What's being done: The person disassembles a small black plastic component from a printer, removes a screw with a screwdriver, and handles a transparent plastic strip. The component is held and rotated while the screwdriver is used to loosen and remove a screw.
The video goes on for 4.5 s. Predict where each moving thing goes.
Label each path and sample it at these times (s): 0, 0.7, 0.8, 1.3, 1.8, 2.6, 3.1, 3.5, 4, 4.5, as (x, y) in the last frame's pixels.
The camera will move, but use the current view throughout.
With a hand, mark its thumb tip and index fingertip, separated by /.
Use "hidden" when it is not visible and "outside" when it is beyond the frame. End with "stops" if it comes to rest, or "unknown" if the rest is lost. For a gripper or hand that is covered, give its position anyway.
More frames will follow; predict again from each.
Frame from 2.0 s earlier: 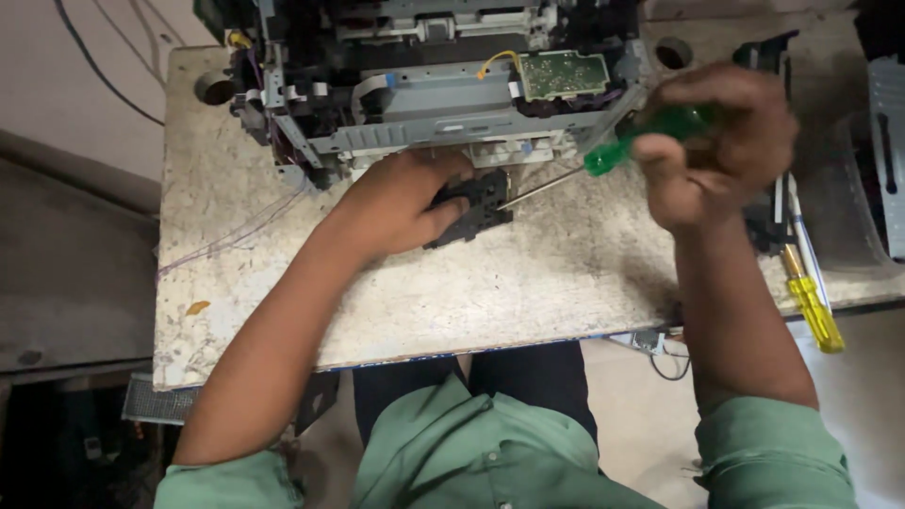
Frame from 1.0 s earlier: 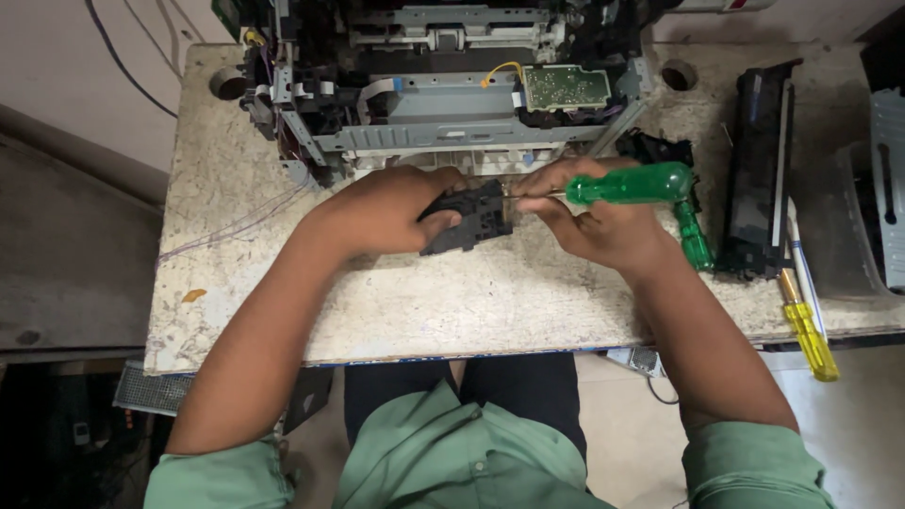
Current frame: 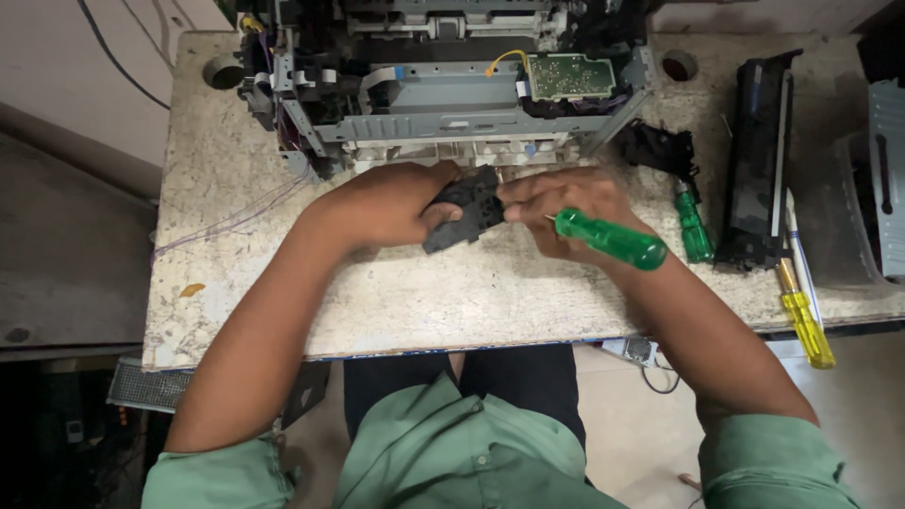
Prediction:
black plastic scanner housing: (470, 209) (481, 218) (481, 218) (482, 220) (489, 216) (520, 250) (521, 237) (525, 223) (523, 213) (536, 201)
long green-handled screwdriver: (568, 223) (594, 151) (591, 152) (542, 127) (715, 104) (703, 116) (693, 111) (679, 106) (670, 105) (653, 154)
transparent plastic strip: hidden hidden hidden hidden hidden (516, 279) (511, 268) (543, 252) (544, 243) (516, 227)
left hand: (455, 216)/(449, 186) (460, 231)/(459, 196) (461, 231)/(459, 195) (462, 233)/(457, 196) (474, 236)/(484, 197) (463, 264)/(504, 263) (476, 254)/(516, 249) (493, 247)/(520, 235) (496, 232)/(523, 224) (508, 234)/(496, 162)
right hand: (516, 204)/(518, 207) (529, 174)/(543, 168) (527, 173)/(538, 167) (504, 167)/(517, 153) (648, 140)/(638, 129) (646, 148)/(639, 135) (638, 149)/(628, 135) (625, 146)/(616, 136) (625, 147)/(618, 136) (567, 205)/(612, 184)

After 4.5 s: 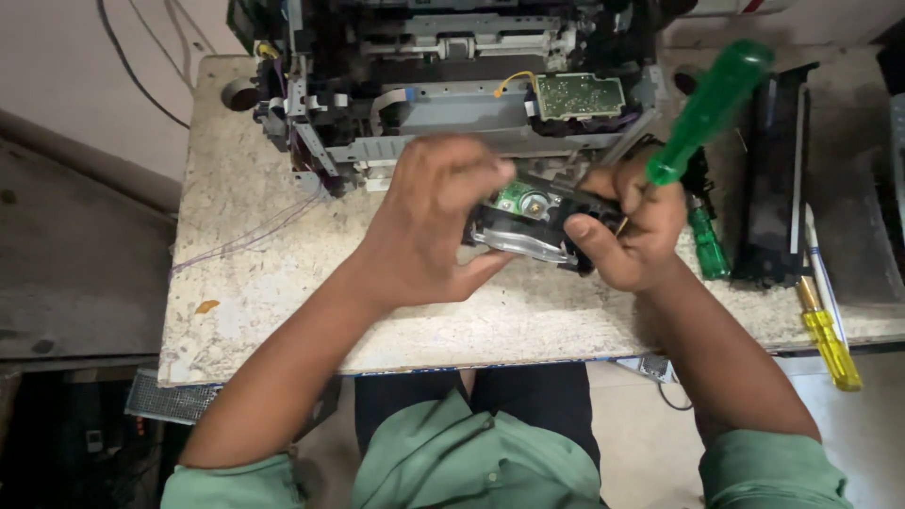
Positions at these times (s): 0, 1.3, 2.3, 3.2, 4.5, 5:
black plastic scanner housing: (543, 216) (541, 201) (540, 235) (460, 207) (447, 207) (447, 208)
long green-handled screwdriver: (663, 168) (651, 152) (591, 121) (677, 244) (604, 272) (610, 263)
transparent plastic strip: (523, 243) (524, 226) (545, 253) hidden hidden hidden
left hand: (515, 250)/(501, 179) (522, 245)/(508, 125) (504, 251)/(495, 186) (433, 141)/(461, 157) (416, 160)/(455, 173) (418, 158)/(453, 183)
right hand: (575, 220)/(622, 199) (570, 199)/(615, 187) (588, 161)/(569, 170) (615, 237)/(608, 227) (528, 238)/(552, 245) (534, 231)/(563, 244)

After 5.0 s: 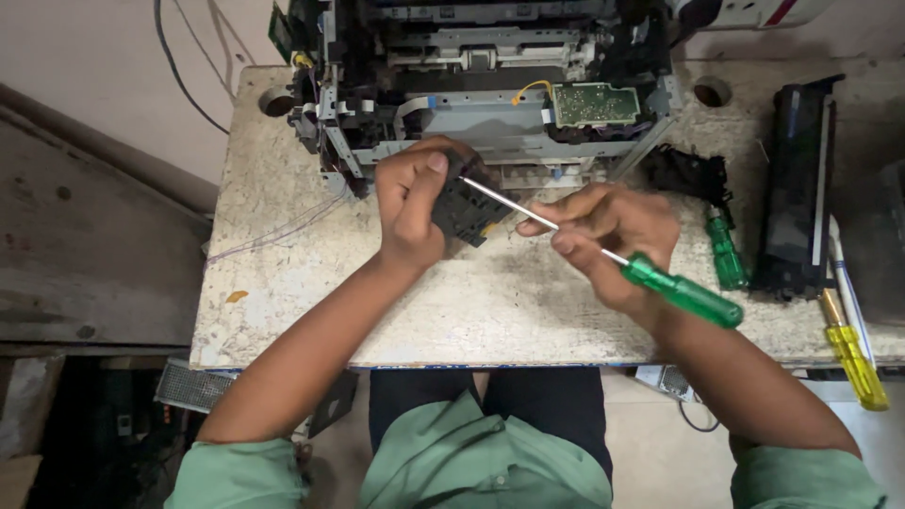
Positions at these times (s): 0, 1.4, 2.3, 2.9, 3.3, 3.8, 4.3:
black plastic scanner housing: (468, 206) (434, 186) (551, 223) (544, 264) (544, 264) (518, 222) (520, 221)
long green-handled screwdriver: (629, 266) (538, 234) (615, 247) (615, 247) (615, 247) hidden hidden
left hand: (442, 157)/(475, 183) (404, 168)/(426, 177) (536, 233)/(536, 209) (525, 244)/(516, 236) (523, 247)/(519, 237) (514, 206)/(498, 187) (512, 213)/(499, 181)
right hand: (553, 231)/(582, 245) (526, 257)/(537, 234) (565, 255)/(526, 175) (583, 217)/(526, 249) (556, 225)/(502, 216) (536, 202)/(520, 178) (539, 193)/(524, 165)

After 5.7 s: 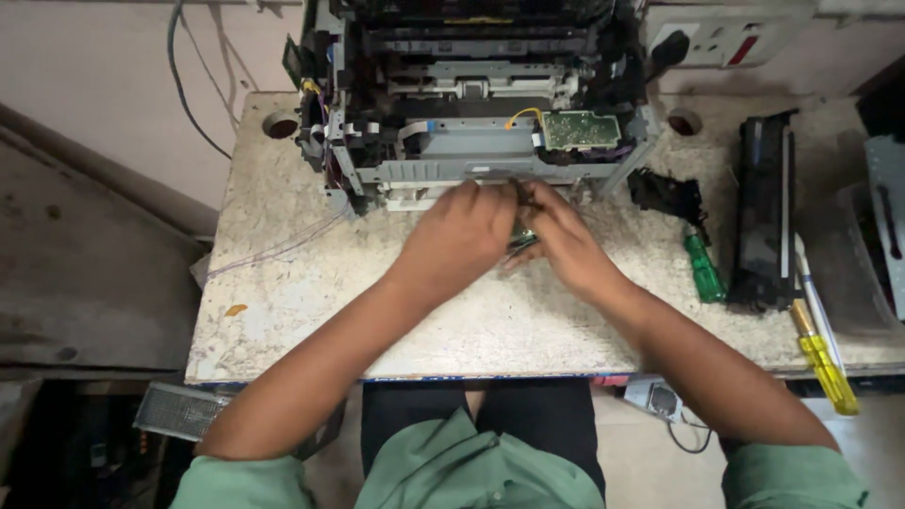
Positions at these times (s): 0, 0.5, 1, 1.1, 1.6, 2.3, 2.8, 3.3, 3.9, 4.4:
black plastic scanner housing: (519, 232) (488, 241) (483, 258) (486, 260) (512, 255) stops
long green-handled screwdriver: hidden (536, 252) (570, 210) (574, 189) (607, 172) (575, 199) (589, 158) (642, 233) (641, 215) (631, 176)
left hand: (505, 224)/(503, 192) (464, 237)/(486, 208) (461, 250)/(475, 234) (466, 253)/(482, 237) (496, 252)/(509, 231) (501, 254)/(504, 242) (495, 253)/(504, 235) (494, 253)/(504, 235) (495, 253)/(504, 235) (493, 253)/(501, 224)
right hand: (526, 216)/(507, 191) (523, 281)/(529, 214) (575, 227)/(570, 207) (571, 206)/(570, 182) (591, 183)/(601, 153) (554, 212)/(555, 197) (544, 210)/(560, 196) (569, 241)/(582, 237) (564, 231)/(567, 232) (568, 214)/(578, 198)

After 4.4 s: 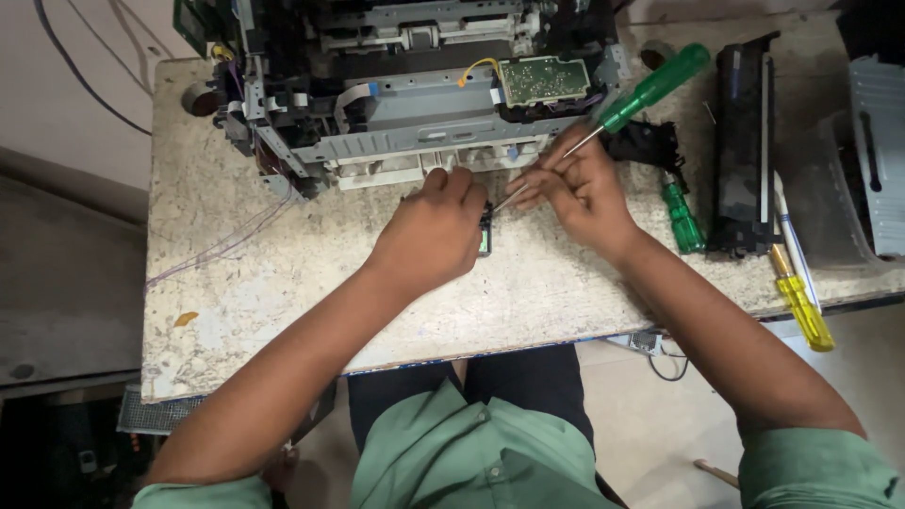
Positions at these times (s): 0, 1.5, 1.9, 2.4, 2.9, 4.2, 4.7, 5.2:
black plastic scanner housing: (485, 232) (454, 234) (461, 237) (468, 238) (476, 248) (491, 235) stops
long green-handled screwdriver: (605, 126) (655, 120) (644, 122) (651, 123) (662, 122) (617, 170) (582, 187) (457, 250)
left hand: (463, 226)/(468, 194) (420, 220)/(443, 194) (439, 232)/(448, 203) (441, 231)/(473, 208) (464, 288)/(463, 259) (464, 263)/(466, 237) (466, 265)/(467, 234) (454, 258)/(476, 224)
right hand: (540, 175)/(550, 158) (571, 156)/(585, 142) (563, 155)/(581, 143) (568, 154)/(585, 143) (577, 159)/(593, 145) (533, 218)/(558, 206) (513, 229)/(530, 222) (494, 251)/(484, 227)

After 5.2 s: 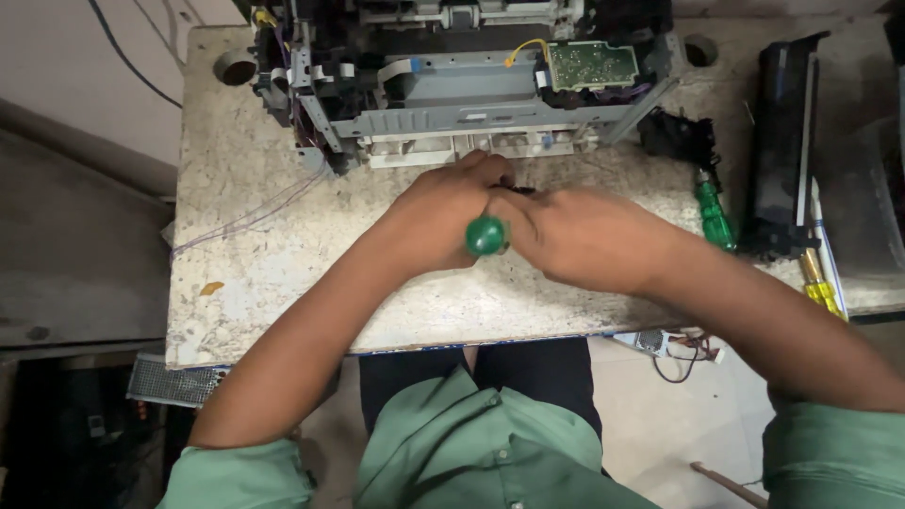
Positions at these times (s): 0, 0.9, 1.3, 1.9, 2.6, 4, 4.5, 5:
long green-handled screwdriver: (486, 235) (622, 193) (550, 265) stops
transparent plastic strip: hidden hidden (509, 170) (523, 141) hidden (502, 147) (513, 147) (515, 142)
left hand: (483, 243)/(509, 208) (509, 189)/(507, 177) (507, 177)/(502, 162) (487, 147)/(494, 144) (390, 88)/(425, 93) (487, 166)/(474, 135) stops
right hand: (526, 237)/(519, 212) (645, 231)/(641, 215) (588, 261)/(582, 221) (567, 150)/(564, 164) (470, 246)/(470, 182) (552, 143)/(547, 126) (538, 148)/(555, 121) (541, 143)/(559, 121)

